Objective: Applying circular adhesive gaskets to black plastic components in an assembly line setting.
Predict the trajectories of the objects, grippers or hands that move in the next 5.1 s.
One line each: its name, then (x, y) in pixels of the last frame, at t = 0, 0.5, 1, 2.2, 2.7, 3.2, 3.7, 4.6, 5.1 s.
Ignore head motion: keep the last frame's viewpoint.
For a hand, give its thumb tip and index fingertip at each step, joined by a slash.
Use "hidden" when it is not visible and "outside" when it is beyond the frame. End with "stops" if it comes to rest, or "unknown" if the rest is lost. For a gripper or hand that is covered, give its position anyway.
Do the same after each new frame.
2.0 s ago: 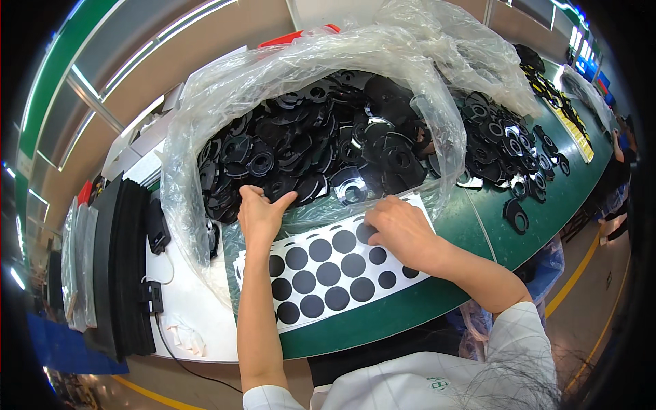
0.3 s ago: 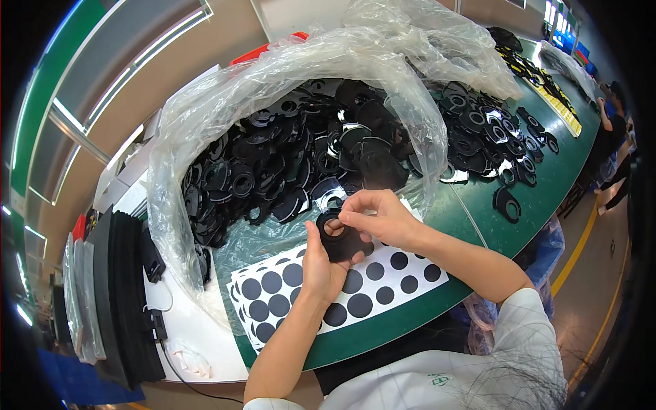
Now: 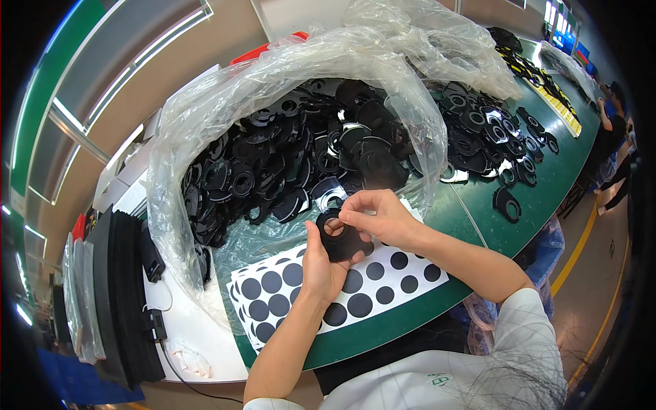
black plastic plate with round hole: (341, 237) (341, 237) (342, 238) (351, 240) (345, 242) (348, 221) hidden hidden hidden
black plastic plate with round hole: hidden hidden hidden hidden hidden hidden (196, 259) (321, 223) (335, 235)
left hand: (305, 219)/(343, 221) (303, 220)/(341, 222) (333, 230)/(343, 221) (304, 221)/(357, 217) (298, 221)/(351, 222) (307, 209)/(351, 204) (199, 267)/(192, 270) (318, 216)/(319, 223) (298, 225)/(339, 217)
right hand: (341, 215)/(343, 218) (341, 215)/(343, 220) (341, 216)/(342, 219) (346, 219)/(362, 210) (354, 221)/(355, 216) (361, 196)/(361, 191) (364, 181)/(359, 166) (371, 281)/(365, 264) (359, 226)/(364, 212)

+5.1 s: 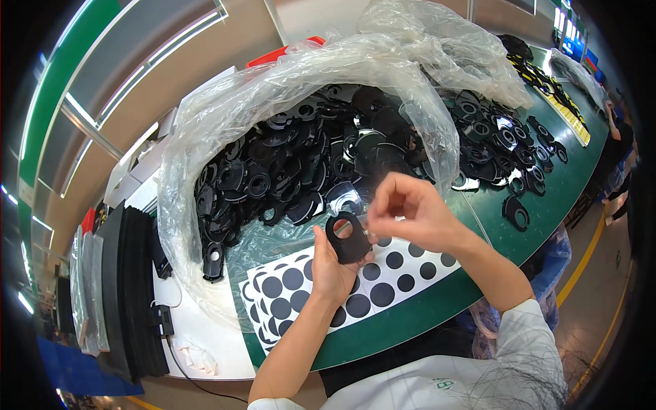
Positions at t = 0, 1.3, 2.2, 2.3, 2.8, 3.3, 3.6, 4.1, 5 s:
black plastic plate with round hole: (348, 238) (349, 241) (354, 242) (355, 242) (361, 243) (422, 115) hidden hidden hidden
black plastic plate with round hole: hidden hidden hidden hidden hidden hidden (213, 255) (255, 227) (340, 235)
left hand: (312, 227)/(353, 221) (346, 234)/(349, 228) (352, 237)/(363, 223) (351, 232)/(366, 223) (311, 225)/(371, 228) (280, 220)/(273, 204) (212, 259)/(206, 262) (255, 224)/(255, 220) (308, 228)/(341, 220)
right hand: (374, 229)/(379, 216) (357, 228)/(367, 222) (363, 222)/(356, 215) (363, 221)/(359, 217) (367, 235)/(378, 215) (447, 122)/(442, 123) (400, 156)/(397, 149) (391, 296)/(384, 286) (393, 309)/(399, 307)

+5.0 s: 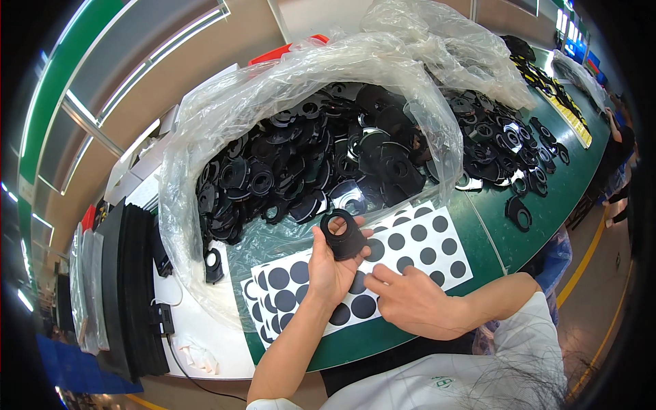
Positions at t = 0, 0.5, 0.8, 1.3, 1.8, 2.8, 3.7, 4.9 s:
black plastic plate with round hole: (343, 234) (348, 240) (348, 241) (349, 241) (349, 240) (357, 244) (364, 243) hidden
black plastic plate with round hole: (213, 265) (213, 265) (213, 265) (213, 265) (213, 265) (213, 265) (213, 265) (322, 238)
left hand: (312, 227)/(345, 219) (313, 227)/(355, 224) (316, 227)/(356, 227) (317, 227)/(356, 227) (320, 226)/(355, 228) (361, 237)/(361, 227) (318, 223)/(373, 223) (292, 232)/(322, 211)
right hand: (396, 308)/(402, 306) (367, 231)/(364, 228) (356, 221)/(354, 226) (356, 222)/(356, 228) (356, 224)/(356, 229) (366, 221)/(363, 219) (376, 222)/(375, 212) (395, 262)/(396, 234)

